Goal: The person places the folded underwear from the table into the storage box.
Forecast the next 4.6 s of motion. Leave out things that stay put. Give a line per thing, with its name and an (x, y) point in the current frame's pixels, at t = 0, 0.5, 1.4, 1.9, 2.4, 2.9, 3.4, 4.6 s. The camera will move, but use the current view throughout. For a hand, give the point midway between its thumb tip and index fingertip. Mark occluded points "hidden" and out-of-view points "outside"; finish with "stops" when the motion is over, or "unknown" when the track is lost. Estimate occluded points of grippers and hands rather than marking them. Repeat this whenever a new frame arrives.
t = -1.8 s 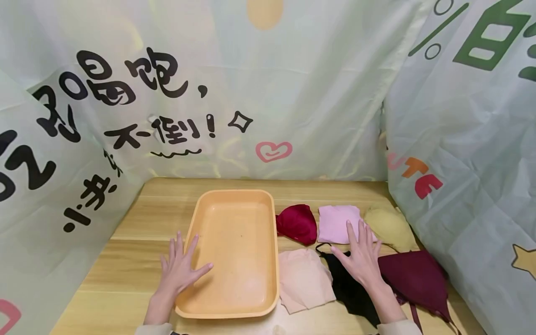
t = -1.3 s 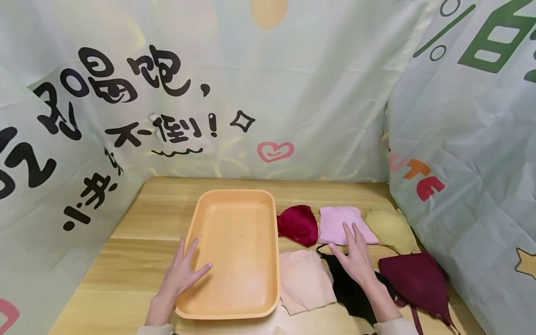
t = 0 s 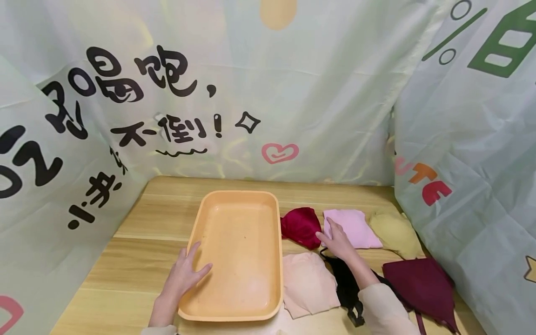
crimson folded bra: (301, 227) (301, 227) (298, 222) (298, 220) (300, 218) (304, 213) (303, 208) (262, 223)
right hand: (328, 225) (314, 221) (316, 215) (313, 212) (318, 210) (325, 206) (325, 202) (281, 215)

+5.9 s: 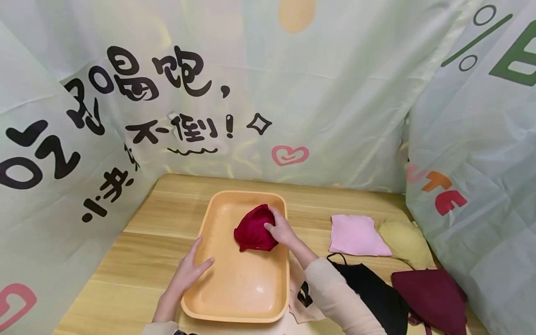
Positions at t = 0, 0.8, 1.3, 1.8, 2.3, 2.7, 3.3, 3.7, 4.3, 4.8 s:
pale peach folded bra: (299, 288) (299, 288) (299, 288) (299, 288) (299, 288) (299, 288) (299, 288) (299, 288) (322, 301) (326, 294)
right hand: (271, 215) (273, 221) (274, 228) (279, 231) (289, 236) (299, 246) (300, 266) (303, 278) (305, 278) (309, 261)

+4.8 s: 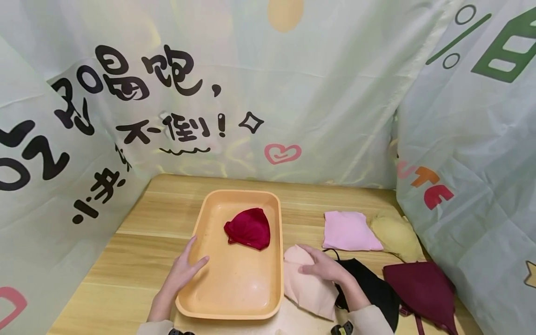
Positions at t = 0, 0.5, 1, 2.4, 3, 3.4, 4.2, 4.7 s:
pale peach folded bra: (311, 282) (310, 267) (299, 256) (250, 267) (245, 279) stops
right hand: (302, 257) (312, 239) (308, 230) (265, 246) (260, 265) (264, 265) (275, 256) (293, 258)

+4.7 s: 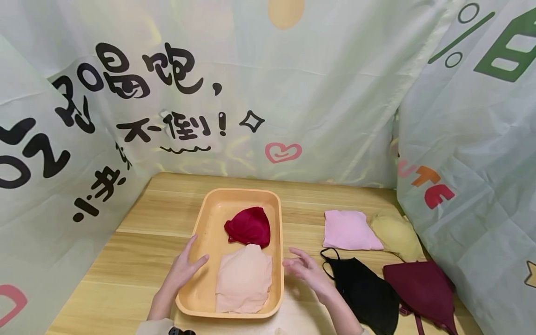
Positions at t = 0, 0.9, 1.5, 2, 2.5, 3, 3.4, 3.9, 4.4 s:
black folded bra with straps: (364, 292) (364, 292) (364, 292) (364, 292) (364, 292) (364, 292) (360, 293) (351, 296) (348, 297)
right hand: (294, 257) (334, 266) (341, 268) (336, 272) (347, 268) (363, 280) (370, 279) (359, 281) (360, 280)

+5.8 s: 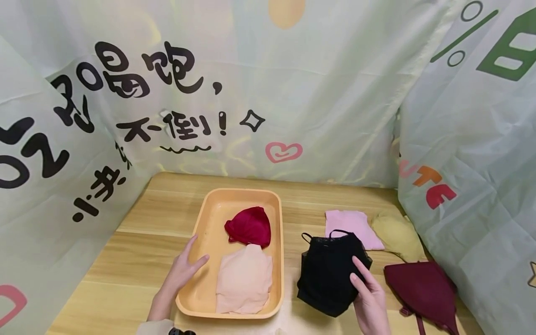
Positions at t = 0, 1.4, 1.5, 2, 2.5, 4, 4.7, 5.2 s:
black folded bra with straps: (332, 273) (258, 263) (258, 262) (257, 263) (250, 271) (245, 279) stops
right hand: (359, 266) (278, 257) (277, 255) (272, 256) (261, 262) (278, 267) (305, 253) (320, 245)

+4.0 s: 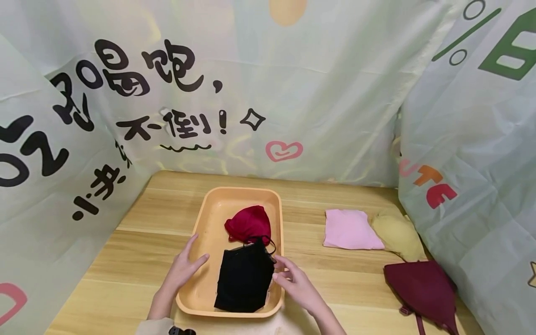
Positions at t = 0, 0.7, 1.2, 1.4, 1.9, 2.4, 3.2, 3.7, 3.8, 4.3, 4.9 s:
right hand: (278, 267) (305, 252) (320, 244) (327, 239) (340, 232) (338, 226) (336, 223) (355, 220) (355, 221) (363, 225) (361, 229)

